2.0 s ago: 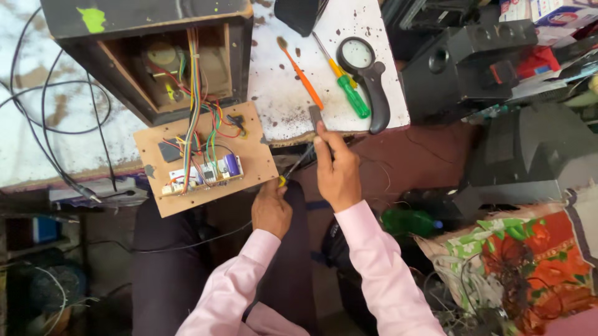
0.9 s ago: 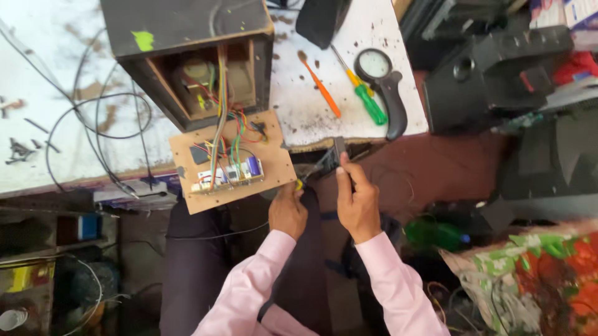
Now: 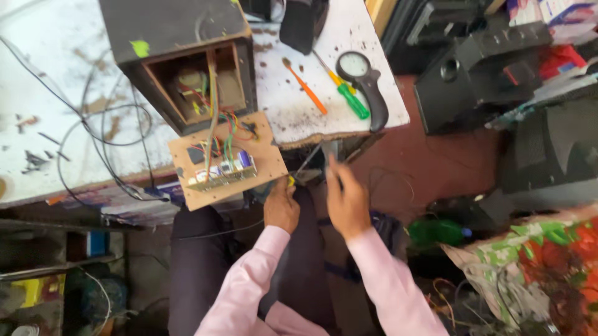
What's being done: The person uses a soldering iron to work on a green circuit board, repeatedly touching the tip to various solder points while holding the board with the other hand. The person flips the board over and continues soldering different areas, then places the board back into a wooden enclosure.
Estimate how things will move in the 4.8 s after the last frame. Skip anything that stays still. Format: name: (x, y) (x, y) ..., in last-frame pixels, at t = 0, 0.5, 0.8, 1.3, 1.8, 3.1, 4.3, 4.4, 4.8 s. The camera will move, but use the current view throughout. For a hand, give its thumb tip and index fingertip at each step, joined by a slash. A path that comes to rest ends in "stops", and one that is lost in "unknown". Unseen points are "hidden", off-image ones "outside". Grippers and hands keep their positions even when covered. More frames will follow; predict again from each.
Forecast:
yellow soldering iron: (292, 179) (295, 177) (295, 181) (298, 182) (296, 180) (168, 277) (32, 77) (16, 148) (26, 184)
flat metal file: (331, 156) (366, 207) (342, 155) (327, 145) (325, 135) (338, 104) (330, 104) stops
left hand: (292, 184)/(289, 166) (295, 179)/(294, 165) (296, 184)/(295, 167) (297, 186)/(295, 169) (296, 186)/(295, 169) (172, 294)/(193, 278) (141, 309)/(140, 301) (117, 306)/(118, 300) (121, 317)/(125, 313)
right hand: (331, 172)/(333, 158) (362, 220)/(370, 209) (343, 170)/(349, 154) (327, 154)/(330, 141) (327, 152)/(328, 138) (334, 113)/(345, 113) (69, 77)/(25, 65) (16, 133)/(12, 127) (23, 180)/(31, 180)

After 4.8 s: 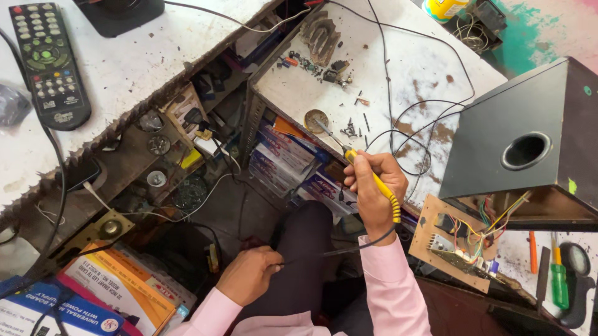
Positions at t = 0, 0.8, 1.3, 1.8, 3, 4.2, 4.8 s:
yellow soldering iron: (355, 159) (341, 156) (337, 155) (383, 209) outside outside outside
wooden speaker panel with attached circuit board: (456, 243) (456, 243) (456, 243) (456, 243) (456, 243) (458, 249) (443, 245)
left hand: (279, 267)/(281, 265) (273, 270)/(276, 268) (272, 271)/(275, 268) (280, 304)/(287, 294) (337, 313)/(340, 298) (421, 247)/(429, 232) (403, 257)/(410, 241)
right hand: (360, 158)/(358, 158) (341, 159)/(340, 149) (337, 158)/(336, 149) (401, 214)/(389, 203) outside outside outside

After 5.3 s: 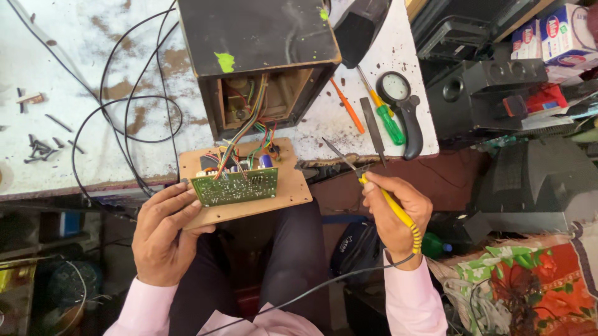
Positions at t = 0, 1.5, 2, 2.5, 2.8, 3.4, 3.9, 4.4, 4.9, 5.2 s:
yellow soldering iron: (367, 183) (390, 205) (381, 195) (371, 183) (364, 175) (320, 146) (319, 135) (314, 112) (313, 105) (312, 103)
wooden speaker panel with attached circuit board: (243, 182) (231, 179) (252, 159) (250, 147) (247, 151) (250, 148) stops
left hand: (214, 220)/(199, 203) (198, 210)/(179, 197) (220, 191)/(197, 181) (231, 182)/(183, 152) (228, 172)/(187, 147) stops
right hand: (370, 185)/(369, 174) (401, 196)/(394, 207) (404, 171)/(400, 186) unknown

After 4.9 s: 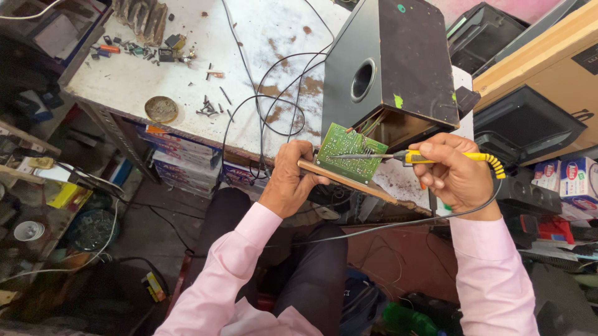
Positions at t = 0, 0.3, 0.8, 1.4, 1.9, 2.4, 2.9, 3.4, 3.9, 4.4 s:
yellow soldering iron: (415, 157) (415, 154) (415, 152) (414, 171) (414, 162) stops
right hand: (428, 147)/(418, 149) (428, 145)/(417, 146) (428, 142)/(419, 145) (431, 164)/(424, 168) (428, 151)/(418, 153) (424, 147)/(414, 150) (425, 146)/(415, 148) (423, 145)/(413, 148) (424, 149)/(414, 150) (428, 150)/(418, 152)

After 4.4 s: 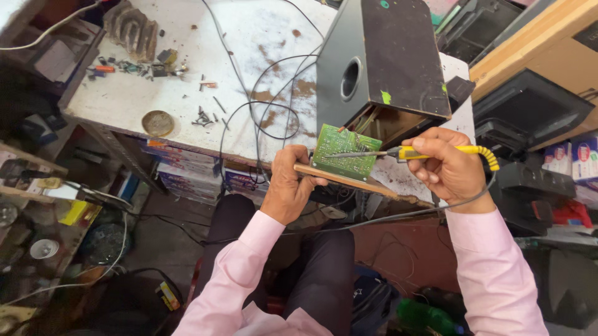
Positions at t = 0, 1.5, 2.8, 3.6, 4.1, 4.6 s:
yellow soldering iron: (408, 152) (271, 209) (113, 96) (118, 93) stops
wooden speaker panel with attached circuit board: (346, 167) (336, 185) stops
left hand: (327, 179)/(308, 157) (200, 267)/(193, 255) (172, 271)/(158, 255) (242, 265)/(243, 250) (219, 298)/(190, 257) unknown
right hand: (424, 142)/(414, 145) (284, 207)/(268, 204) (111, 147)/(106, 119) (303, 271)/(337, 248) (296, 179)/(301, 175) (325, 171)/(327, 169)

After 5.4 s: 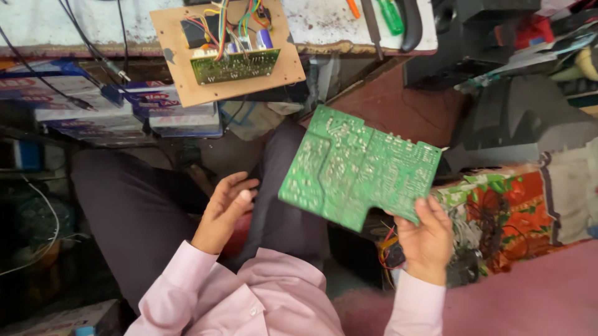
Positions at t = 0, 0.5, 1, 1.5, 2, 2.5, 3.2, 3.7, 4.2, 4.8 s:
yellow soldering iron: outside outside outside outside outside (109, 75) outside outside outside (108, 187)
large green circuit board: (360, 170) (185, 202) (60, 231) (41, 267) (46, 275) (46, 273) (54, 269) (47, 267) (47, 266) (36, 258)
left hand: (243, 193)/(246, 172) (62, 244)/(133, 203) outside outside outside/(12, 287) outside/(12, 282) outside/(14, 272) outside/(12, 269) outside/(16, 262) outside
right hand: (420, 200)/(415, 187) (264, 159)/(246, 152) (107, 151)/(92, 149) outside outside (132, 75)/(106, 58) (23, 6)/outside outside outside (114, 164)/(105, 170)

